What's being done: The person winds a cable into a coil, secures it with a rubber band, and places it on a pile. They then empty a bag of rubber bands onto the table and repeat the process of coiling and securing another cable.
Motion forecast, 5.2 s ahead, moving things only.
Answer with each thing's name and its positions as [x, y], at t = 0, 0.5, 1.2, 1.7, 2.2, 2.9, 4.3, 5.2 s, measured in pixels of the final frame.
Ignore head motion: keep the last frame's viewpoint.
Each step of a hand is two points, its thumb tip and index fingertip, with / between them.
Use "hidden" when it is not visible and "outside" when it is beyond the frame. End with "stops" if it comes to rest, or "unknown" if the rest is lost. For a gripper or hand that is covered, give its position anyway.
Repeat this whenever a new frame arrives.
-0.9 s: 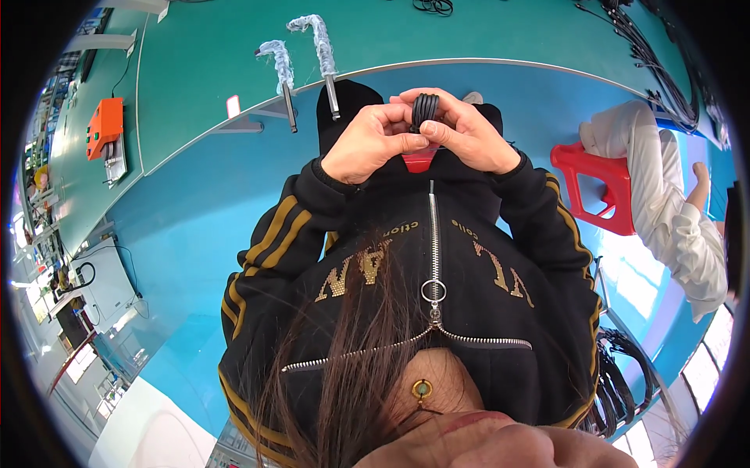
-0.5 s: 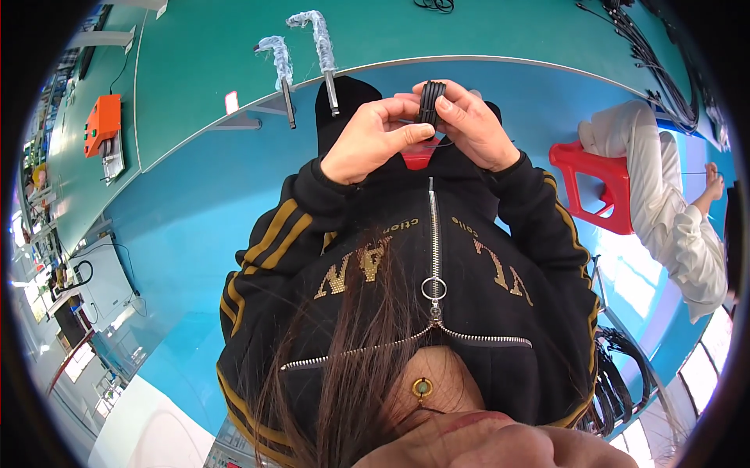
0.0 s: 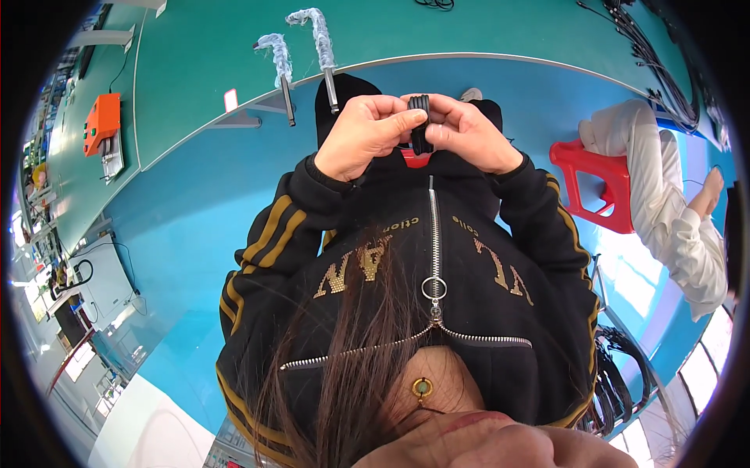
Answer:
coiled black cable with band: [418, 122] [418, 116] outside outside outside hidden hidden hidden
long black cable: hidden hidden hidden hidden hidden hidden outside [482, 97]
left hand: [415, 112]/[416, 118] [415, 108]/[418, 116] [396, 113]/[406, 115] [407, 112]/[416, 117] [402, 121]/[411, 125] [422, 132]/[430, 131] outside [382, 151]/[436, 229]
right hand: [423, 130]/[407, 108] [419, 141]/[404, 101] outside [594, 6]/[608, 7] outside outside unknown

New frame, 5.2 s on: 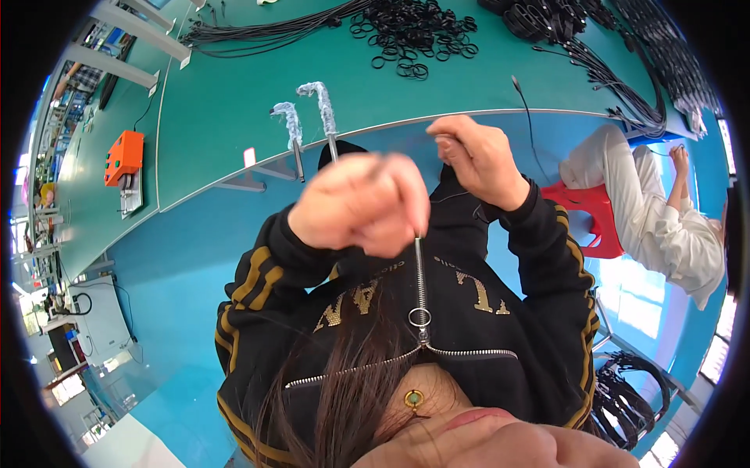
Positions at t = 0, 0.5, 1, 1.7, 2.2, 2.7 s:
long black cable: [443, 143] [395, 182] [397, 168] [374, 126] [368, 125] [370, 142]
left hand: [375, 174]/[414, 228] [399, 133]/[417, 118] [369, 105]/[406, 99] [332, 79]/[380, 66] [373, 109]/[382, 88] [377, 123]/[409, 108]
right hand: [438, 145]/[434, 128] [443, 212]/[436, 202] [429, 224]/[423, 215] [443, 182]/[437, 174] [464, 180]/[457, 167] [429, 176]/[426, 171]

